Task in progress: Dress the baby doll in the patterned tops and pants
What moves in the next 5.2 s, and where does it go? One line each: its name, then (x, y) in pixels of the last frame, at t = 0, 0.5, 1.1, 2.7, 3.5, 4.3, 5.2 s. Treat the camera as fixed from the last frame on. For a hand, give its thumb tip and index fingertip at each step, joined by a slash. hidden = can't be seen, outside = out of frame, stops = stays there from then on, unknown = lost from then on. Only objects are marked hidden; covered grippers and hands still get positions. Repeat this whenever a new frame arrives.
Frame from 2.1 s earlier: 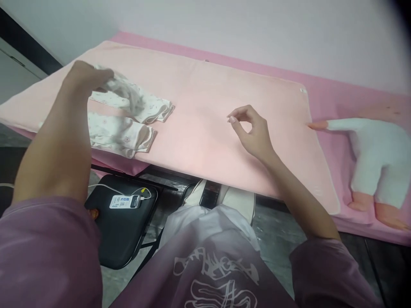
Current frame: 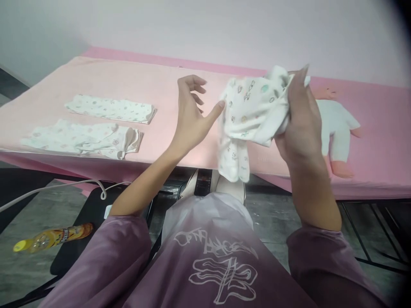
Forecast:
white patterned baby top: (250, 113) (216, 116) (222, 114) (227, 114) (223, 115) (219, 111) (228, 116)
left hand: (230, 103)/(221, 88) (237, 97)/(216, 103) (185, 83)/(177, 89) (221, 110)/(217, 106) (204, 93)/(198, 99) (216, 104)/(213, 99) (232, 106)/(228, 104)
right hand: (302, 69)/(269, 89) (231, 88)/(221, 106) (276, 89)/(274, 100) (216, 128)/(219, 132) (183, 116)/(184, 116) (210, 125)/(214, 125) (223, 130)/(227, 132)

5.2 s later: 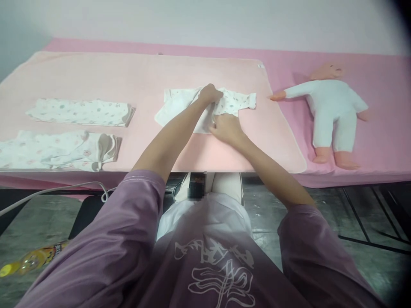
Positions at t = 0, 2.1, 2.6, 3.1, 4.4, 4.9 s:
white patterned baby top: (217, 109) (206, 106) (206, 106) (218, 116) (202, 113) (204, 131)
baby doll with white body: (333, 104) (331, 100) (329, 99) (309, 90) (217, 106) (217, 112)
left hand: (222, 97)/(218, 95) (291, 102)/(287, 100) (294, 92)/(291, 90) (250, 78)/(246, 80) (193, 105)/(189, 101) (190, 102)/(183, 97)

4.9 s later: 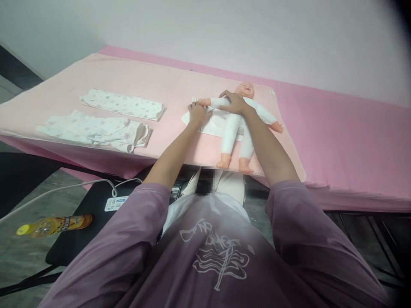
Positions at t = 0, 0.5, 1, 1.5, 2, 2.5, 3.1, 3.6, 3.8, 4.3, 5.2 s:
white patterned baby top: (217, 137) (214, 122) (214, 122) (217, 124) (243, 125) (207, 104) (237, 124) (241, 126) (241, 123) (243, 116) (226, 98)
baby doll with white body: (240, 119) (240, 118) (242, 117) (242, 118) (224, 112) (224, 113) (221, 112) (223, 115) (224, 112) (224, 114) (226, 107)
left hand: (212, 111)/(207, 106) (201, 101)/(202, 101) (200, 99)/(200, 101) (211, 103)/(210, 102) (213, 91)/(211, 103) (247, 101)/(248, 94) (251, 100)/(243, 102) (249, 107)/(249, 108) (240, 96)/(248, 98) unknown
right hand: (218, 107)/(220, 98) (220, 109)/(222, 106) (215, 103)/(220, 101) (255, 109)/(250, 98) (240, 102)/(240, 96) (239, 121)/(237, 118) (245, 116)/(249, 114) (257, 107)/(254, 112) (249, 106)/(247, 112) (253, 117)/(253, 109) (232, 116)/(234, 116)

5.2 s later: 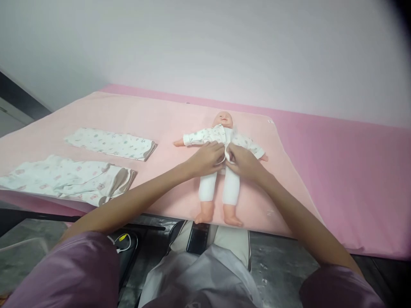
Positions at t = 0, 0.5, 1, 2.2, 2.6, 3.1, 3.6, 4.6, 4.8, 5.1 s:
white patterned baby top: (222, 139) (222, 149) (219, 146) (225, 142) stops
left hand: (222, 162)/(218, 160) (199, 145)/(195, 137) (189, 128)/(191, 129) (197, 164)/(198, 160) (182, 230)/(182, 224) (201, 207)/(200, 201) (199, 212)/(198, 216) (197, 217)/(198, 214) unknown
right hand: (229, 159)/(232, 159) (250, 149)/(253, 149) (257, 146)/(255, 141) (235, 190)/(235, 186) (210, 244)/(215, 237) (204, 242)/(207, 242) (205, 241)/(208, 246) (210, 232)/(211, 236) (215, 219)/(215, 216) (214, 213)/(213, 208)

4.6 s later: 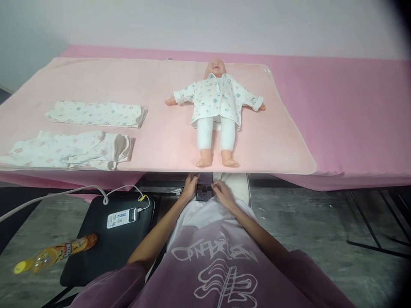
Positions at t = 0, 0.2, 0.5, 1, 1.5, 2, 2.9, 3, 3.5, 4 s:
right hand: (213, 183)/(214, 187) (216, 173)/(216, 172) (214, 169)/(213, 166) (213, 167)/(216, 160) (209, 181)/(213, 171) (214, 182)/(215, 176) (206, 184)/(214, 180) (204, 184)/(214, 180) (216, 178)/(215, 181) (216, 180)/(214, 184)

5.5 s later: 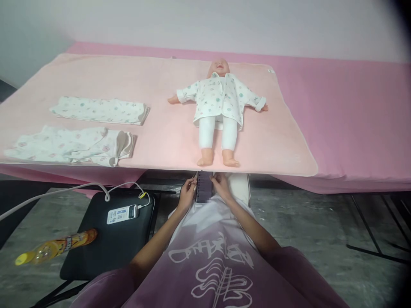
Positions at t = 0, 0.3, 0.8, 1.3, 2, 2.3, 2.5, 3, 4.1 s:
left hand: (196, 180)/(197, 181) (196, 182)/(197, 181) (198, 185)/(197, 184) (201, 181)/(202, 179) (203, 181)/(208, 174) (203, 181)/(207, 174) (204, 181)/(207, 174) (208, 186)/(208, 175) (201, 180)/(208, 175)
right hand: (211, 175)/(215, 178) (210, 176)/(215, 178) (209, 189)/(210, 190) (207, 190)/(208, 182) (208, 193)/(214, 173) (208, 192)/(213, 174) (215, 185)/(213, 176) (211, 185)/(212, 177) (207, 191)/(212, 175)

